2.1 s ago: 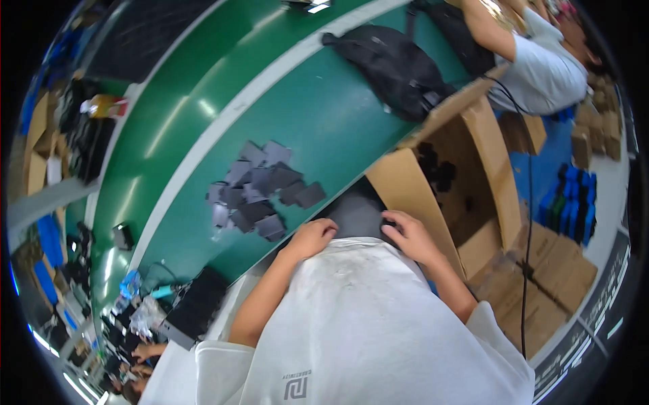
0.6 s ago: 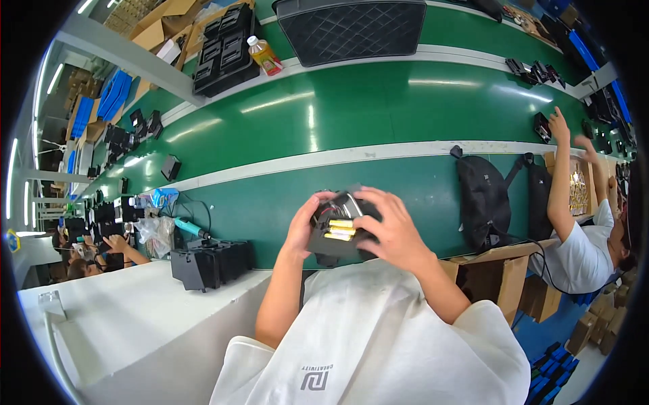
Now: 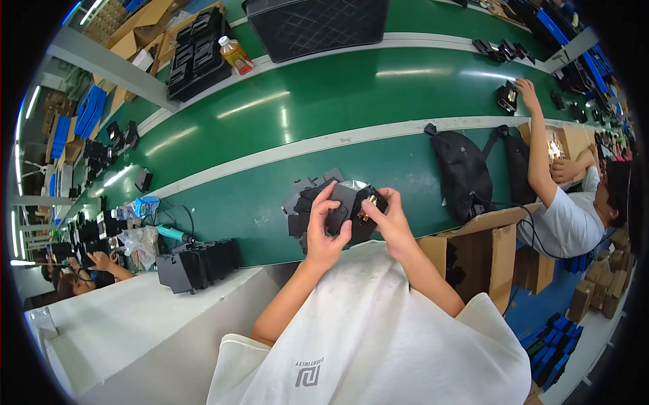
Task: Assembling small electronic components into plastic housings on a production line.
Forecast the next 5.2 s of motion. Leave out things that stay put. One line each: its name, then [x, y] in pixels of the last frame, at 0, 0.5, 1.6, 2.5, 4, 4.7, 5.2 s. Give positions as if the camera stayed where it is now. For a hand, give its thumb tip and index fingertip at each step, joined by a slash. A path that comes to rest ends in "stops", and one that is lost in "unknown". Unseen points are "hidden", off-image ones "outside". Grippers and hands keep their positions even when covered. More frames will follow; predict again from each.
black plastic battery housing: [355, 211] [358, 221] [314, 226] [357, 196] [223, 142] stops
black plastic battery housing: [507, 97] [507, 97] [507, 97] [507, 97] [337, 199] [341, 238] [338, 250]
flat black battery cover: hidden hidden [330, 187] [357, 202] [225, 137] stops
left hand: [343, 221]/[338, 202] [351, 223]/[344, 206] [298, 232]/[292, 226] [347, 213]/[332, 196] [319, 205]/[323, 203] [329, 222]/[330, 223] [334, 242]/[325, 237]
right hand: [369, 215]/[377, 191] [365, 238]/[351, 192] [341, 187]/[341, 180] [369, 191]/[379, 159] [354, 239]/[361, 213] [353, 253]/[347, 219] [350, 236]/[353, 216]

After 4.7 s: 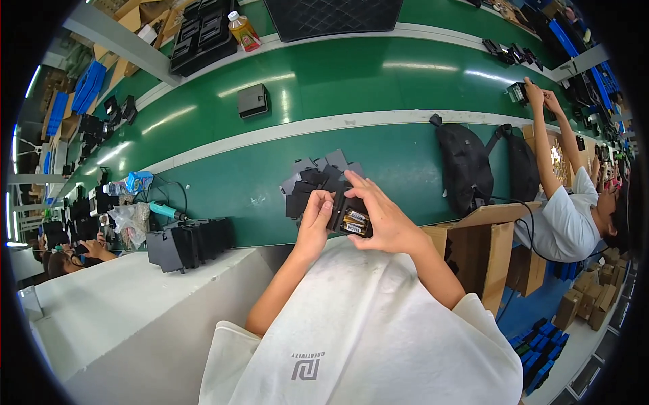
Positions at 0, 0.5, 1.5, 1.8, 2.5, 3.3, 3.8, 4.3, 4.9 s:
black plastic battery housing: [351, 214] [343, 229] [343, 199] [374, 201] [273, 137] [167, 134] stops
flat black battery cover: hidden hidden [361, 211] [367, 216] [273, 143] [162, 137] stops
left hand: [331, 202]/[332, 203] [334, 224]/[325, 218] [330, 209]/[319, 203] [363, 217]/[349, 201] [273, 137]/[261, 130] [414, 261]/[424, 267] [418, 251]/[422, 245] [387, 261]/[400, 258] [400, 265]/[412, 260]
right hand: [354, 236]/[351, 199] [351, 218]/[355, 198] [364, 203]/[365, 199] [382, 206]/[385, 207] [329, 231]/[331, 201] [450, 272]/[448, 272] [423, 273]/[428, 274] [391, 279]/[409, 274] [399, 280]/[416, 270]

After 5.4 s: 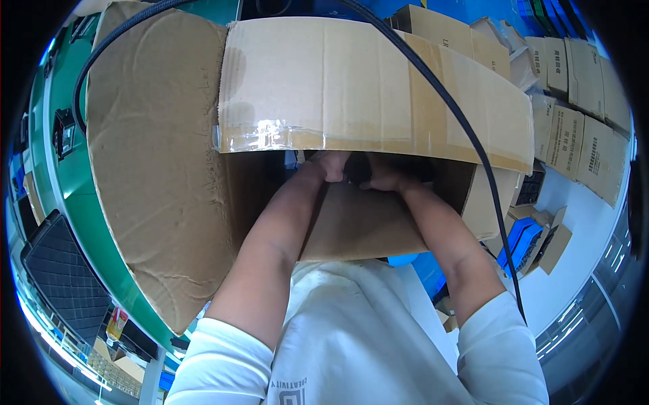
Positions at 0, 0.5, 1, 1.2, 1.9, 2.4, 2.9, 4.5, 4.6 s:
black plastic battery housing: [64, 132] [64, 132] [64, 132] [64, 132] [64, 132] [91, 210] [171, 346] [193, 386] [193, 386]
bunch of black battery covers: [357, 168] [351, 170] [374, 170] [374, 282] [196, 330] [204, 339] stops
left hand: [341, 178]/[349, 151] [334, 180]/[340, 159] [349, 169]/[347, 153] [352, 259]/[349, 247] [216, 309]/[205, 302] [201, 318]/[192, 316] [171, 340]/[172, 318] [200, 363]/[188, 359] [200, 363]/[189, 360]
right hand: [363, 185]/[361, 149] [360, 182]/[351, 157] [381, 177]/[383, 161] [389, 274]/[377, 240] [223, 300]/[207, 280] [106, 230]/[87, 214] [183, 356]/[170, 362] [215, 382]/[186, 394] [215, 382]/[186, 395]

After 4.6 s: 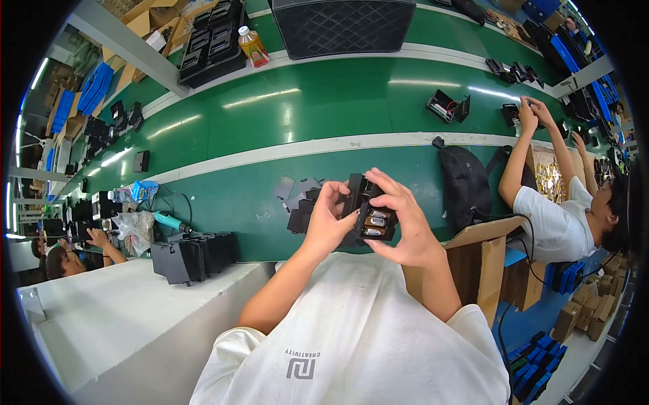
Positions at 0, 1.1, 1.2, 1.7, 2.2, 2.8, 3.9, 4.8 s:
black plastic battery housing: [370, 211] [340, 231] [330, 223] [323, 207] [344, 201] [345, 172] [175, 143] [175, 143]
black plastic battery housing: [446, 106] [446, 106] [446, 106] [446, 106] [446, 106] [446, 106] [316, 113] [328, 218]
flat black battery cover: hidden hidden hidden [362, 200] [341, 212] [344, 183] [173, 146] [173, 146]
left hand: [357, 211]/[345, 191] [326, 232]/[314, 223] [315, 227]/[304, 218] [308, 221]/[297, 208] [334, 221]/[317, 201] [333, 184]/[318, 167] [326, 156]/[307, 137] [318, 236]/[316, 222]
right hand: [373, 237]/[374, 203] [373, 209]/[379, 195] [374, 196]/[380, 187] [368, 202]/[368, 197] [361, 213]/[355, 197] [352, 182]/[365, 147] [343, 147]/[330, 114] [352, 214]/[355, 194]

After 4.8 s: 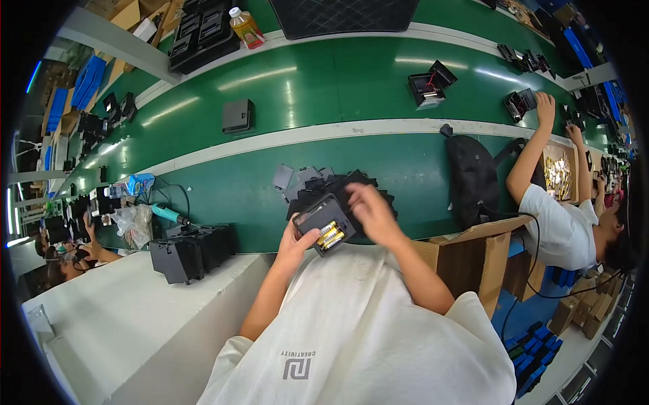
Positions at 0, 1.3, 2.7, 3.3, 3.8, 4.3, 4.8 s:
black plastic battery housing: [324, 225] [344, 200] [157, 141] stops
black plastic battery housing: [429, 87] [429, 87] [321, 172] [342, 208] [334, 236] [322, 221] [325, 209]
flat black battery cover: hidden [346, 209] [148, 146] stops
flat black battery cover: hidden hidden hidden hidden hidden [352, 183] [347, 210]
left hand: [317, 231]/[315, 216] [341, 217]/[336, 189] [307, 147]/[322, 153] [321, 192]/[323, 186] [325, 228]/[319, 215] [312, 216]/[306, 207] [312, 211]/[308, 195]
right hand: [352, 207]/[356, 186] [358, 201]/[357, 174] [349, 194]/[342, 172] [350, 224]/[356, 184] [347, 227]/[351, 203] [359, 175]/[356, 163] [360, 221]/[356, 207]

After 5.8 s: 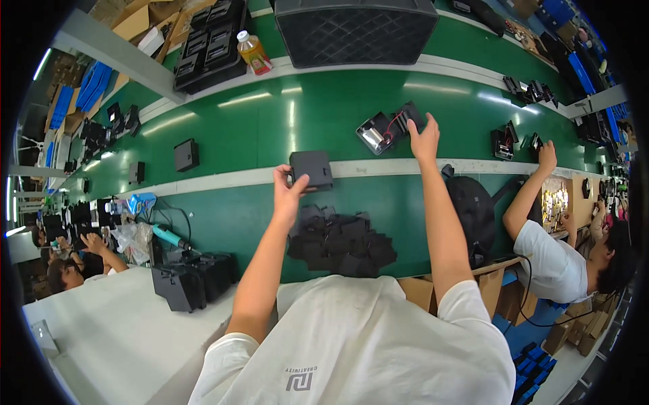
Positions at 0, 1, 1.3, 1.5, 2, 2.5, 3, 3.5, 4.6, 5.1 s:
black plastic battery housing: [310, 170] [245, 155] stops
black plastic battery housing: [385, 131] [334, 234] [360, 253] [364, 265] [357, 282] [353, 291] [336, 291] [300, 263] [336, 245] [297, 145]
black plastic battery housing: [503, 142] [503, 142] [503, 142] [503, 142] [503, 142] [503, 142] [503, 142] [503, 142] [503, 142] [364, 139]
flat black battery cover: [311, 175] [245, 159] stops
flat black battery cover: hidden hidden hidden hidden hidden hidden hidden [360, 221] [334, 235] [300, 152]
left hand: [305, 180]/[292, 170] [330, 213]/[339, 201] [346, 239]/[343, 209] [347, 234]/[342, 207] [341, 235]/[341, 222] [346, 246]/[336, 234] [320, 264]/[310, 258] [286, 244]/[279, 242] [323, 245]/[308, 232] [295, 156]/[281, 153]
right hand: [408, 126]/[420, 118] [362, 245]/[358, 232] [365, 265]/[370, 234] [364, 261]/[375, 221] [363, 260]/[374, 218] [357, 254]/[360, 222] [360, 254]/[364, 233] [360, 223]/[360, 216] [344, 238]/[353, 203] [376, 132]/[383, 121]

